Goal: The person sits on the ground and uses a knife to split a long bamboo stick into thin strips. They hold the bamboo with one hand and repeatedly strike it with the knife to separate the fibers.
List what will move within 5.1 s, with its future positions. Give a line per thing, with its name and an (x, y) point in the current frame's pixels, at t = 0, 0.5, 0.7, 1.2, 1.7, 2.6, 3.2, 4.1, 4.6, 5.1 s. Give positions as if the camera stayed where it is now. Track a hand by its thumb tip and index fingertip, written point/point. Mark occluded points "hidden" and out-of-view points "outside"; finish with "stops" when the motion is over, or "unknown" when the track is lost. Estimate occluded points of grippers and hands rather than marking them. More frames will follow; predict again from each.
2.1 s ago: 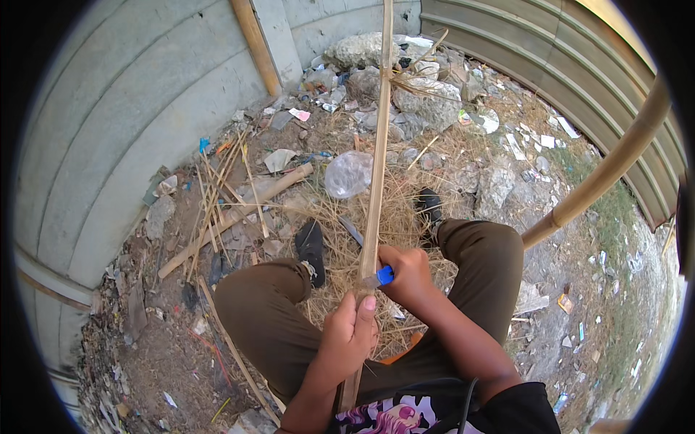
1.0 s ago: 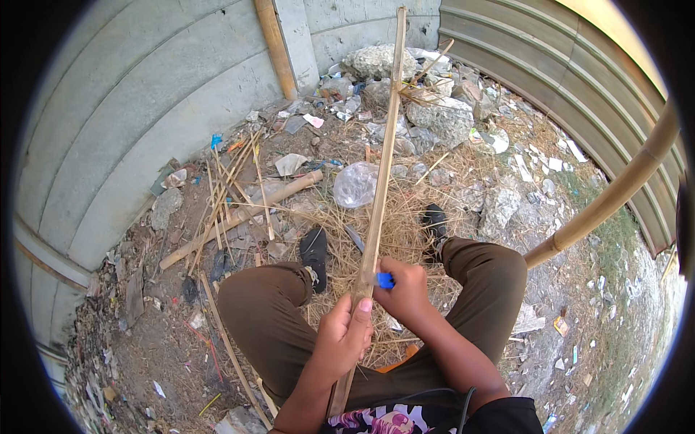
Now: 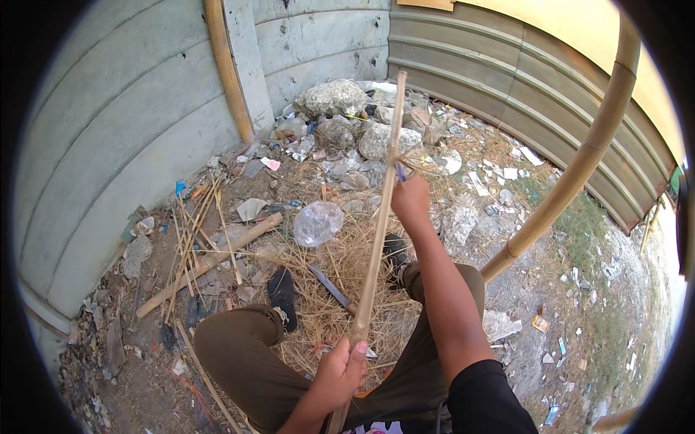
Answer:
long split bamboo strip: (377, 250) (325, 254) (285, 248) (244, 285) (224, 192) (251, 219) (225, 227) (223, 225) (222, 229) (230, 218)
blue utility cutter: (401, 175) (370, 268) (353, 323) (360, 337) stops
machete with wooden handle: (331, 289) (331, 289) (331, 289) (328, 287) (355, 275) (294, 280) (283, 281) (432, 234) (433, 209) (455, 184)
left hand: (365, 344)/(367, 354) (323, 324)/(331, 332) (278, 283)/(292, 273) (219, 290)/(241, 299) (220, 163)/(237, 195) (193, 147)/(235, 177) (158, 177)/(205, 195) (163, 172)/(200, 191) (162, 180)/(198, 199) (182, 160)/(209, 182)
right hand: (397, 184)/(402, 190) (375, 285)/(386, 282) (362, 334)/(370, 325) (359, 321)/(363, 308) (390, 265)/(400, 267) (331, 306)/(338, 315) (332, 317)/(337, 322) (369, 276)/(366, 283) (365, 265)/(365, 280) (373, 237)/(369, 263)

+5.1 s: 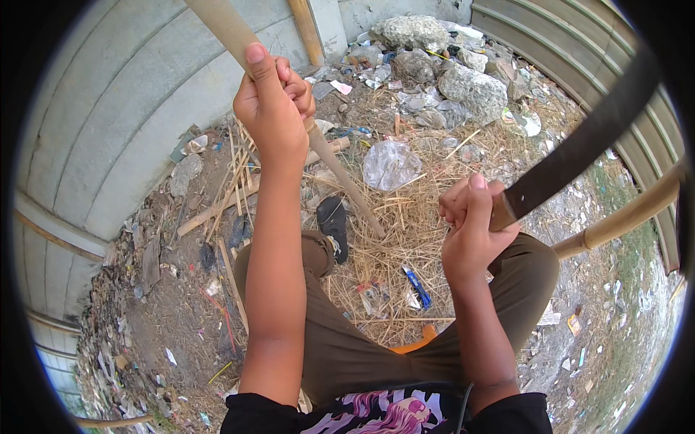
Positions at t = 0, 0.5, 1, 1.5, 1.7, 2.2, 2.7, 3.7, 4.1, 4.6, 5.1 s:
long split bamboo strip: (307, 123) (294, 126) (334, 123) (309, 125) (319, 126) (295, 129) (294, 130) (294, 125) (295, 118) (287, 123) (269, 120)
machete with wooden handle: (576, 150) (530, 112) (390, 237) (415, 218) (395, 247) (367, 216) (387, 241) (372, 248) (391, 252) (383, 265) (387, 236)
left hand: (251, 48)/(284, 79) (240, 54)/(270, 82) (287, 31)/(315, 67) (253, 41)/(285, 69) (258, 46)/(290, 74) (230, 56)/(267, 77) (228, 58)/(266, 78) (231, 49)/(260, 73) (233, 49)/(267, 69) (224, 52)/(257, 74) (193, 52)/(232, 72)
right hand: (476, 180)/(466, 209) (456, 175)/(460, 213) (391, 265)/(398, 273) (398, 223)/(411, 237) (389, 258)/(395, 268) (383, 256)/(388, 261) (387, 272)/(388, 280) (372, 267)/(377, 277) (390, 282)/(391, 290) (384, 283)/(387, 287) (389, 270)/(391, 277)

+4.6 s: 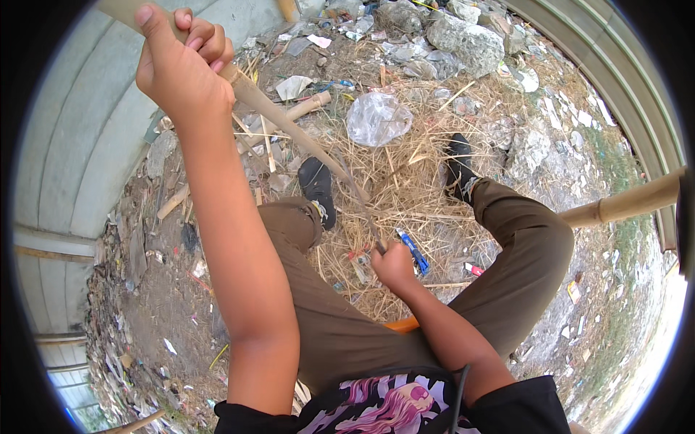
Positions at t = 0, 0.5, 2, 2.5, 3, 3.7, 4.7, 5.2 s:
long split bamboo strip: (232, 77) (207, 77) (128, 281) (114, 289) (108, 304) (204, 131) (179, 158) (177, 143)
blue utility cutter: (413, 251) (413, 251) (409, 238) (441, 209) (434, 192) (358, 229) (385, 245) (389, 242)
machete with wooden handle: (372, 230) (375, 198) (383, 220) stops
left hand: (143, 10)/(190, 26) (108, 24)/(155, 31) unknown
right hand: (375, 251)/(379, 254) (380, 237)/(383, 244) (409, 259)/(419, 251) (441, 206)/(451, 206) (420, 200)/(424, 203) (354, 228)/(352, 249) (350, 224)/(348, 250) (351, 226)/(356, 254)

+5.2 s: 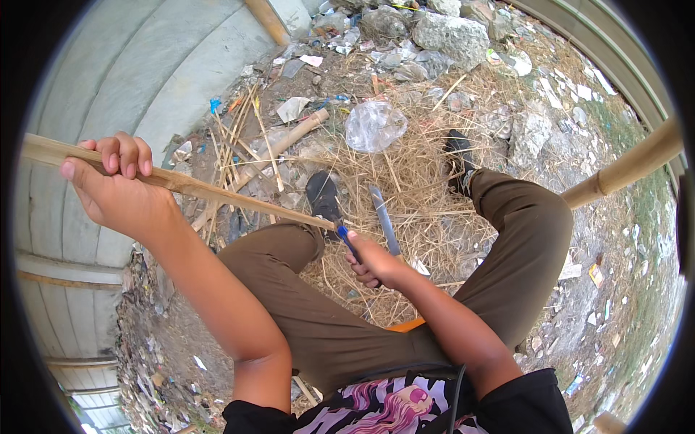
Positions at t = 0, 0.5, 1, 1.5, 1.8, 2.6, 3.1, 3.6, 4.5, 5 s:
long split bamboo strip: (174, 181) (170, 181) (170, 181) (161, 187) (168, 187) (176, 181) (176, 190) (184, 183) (246, 143) (248, 113)
blue utility cutter: (349, 243) (395, 244) (385, 243) stops
machete with wooden handle: (386, 222) (386, 222) (387, 211) (373, 196) (400, 158) (353, 209) (423, 99) (420, 111) (383, 149) (373, 156)
left hand: (60, 169)/(93, 145) (65, 158)/(95, 139) (61, 159)/(102, 135) (62, 165)/(101, 142) (59, 162)/(103, 135) (76, 141)/(126, 118) (48, 169)/(98, 125) (72, 160)/(113, 133) (141, 20)/(193, 22) (149, 22)/(191, 22)
right hand: (351, 234)/(359, 260) (399, 263)/(411, 260) (386, 230)/(391, 235) (379, 248)/(385, 256) (381, 224)/(386, 244) (368, 257)/(378, 267) (392, 193)/(399, 218) (382, 216)/(388, 233) (399, 223)/(406, 237) (394, 219)/(400, 232)

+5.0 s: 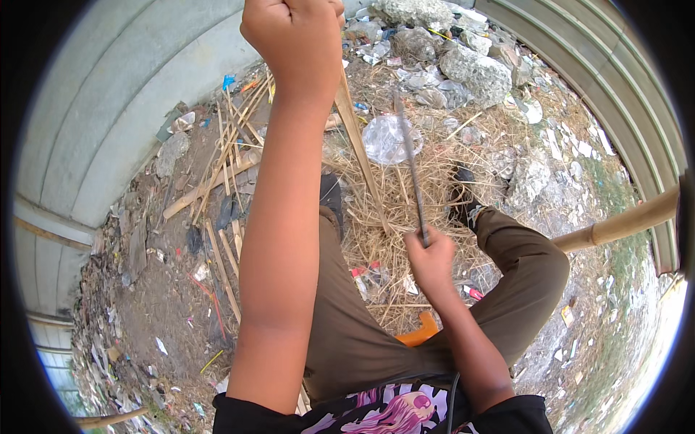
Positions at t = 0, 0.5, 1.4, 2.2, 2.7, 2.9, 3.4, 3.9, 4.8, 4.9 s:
long split bamboo strip: (343, 98) (339, 95) (335, 103) (338, 107) (299, 90) (307, 100) (266, 95) (264, 94) (312, 81) (303, 90)
machete with wooden handle: (413, 174) (393, 206) (402, 264) (425, 193) (576, 158) (565, 147) (383, 216) (594, 176) (391, 192) (401, 157)
left hand: outside outside outside outside outside outside outside/(214, 13) outside/(218, 12) outside outside/(274, 3)
right hand: (411, 235)/(415, 249) (393, 254)/(398, 268) (402, 286)/(409, 290) (429, 252)/(437, 258) (514, 153)/(524, 188) (484, 128)/(488, 165) (387, 244)/(390, 254) (526, 143)/(526, 183) (382, 235)/(390, 240) (397, 211)/(402, 219)

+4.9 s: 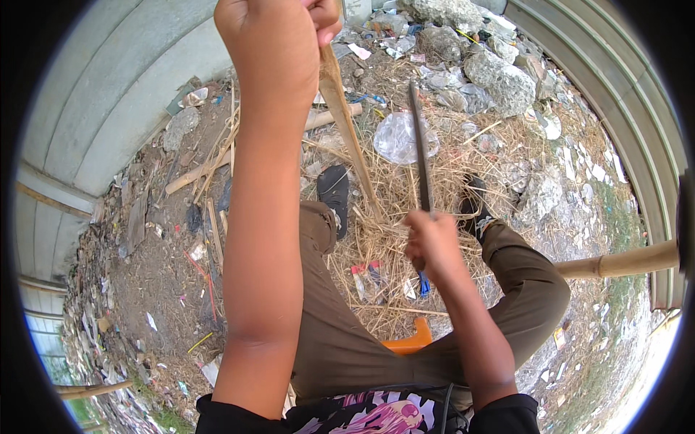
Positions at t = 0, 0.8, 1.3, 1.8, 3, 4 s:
long split bamboo strip: (330, 78) (360, 69) (349, 80) (369, 96) (368, 142) (316, 104)
machete with wooden handle: (421, 161) (451, 188) (534, 203) (518, 208) (392, 245) (451, 155)
right hand: (410, 217)/(414, 225) (397, 231)/(400, 247) (432, 209)/(430, 229) (421, 223)/(416, 240) (390, 263)/(393, 271) (404, 230)/(404, 244)

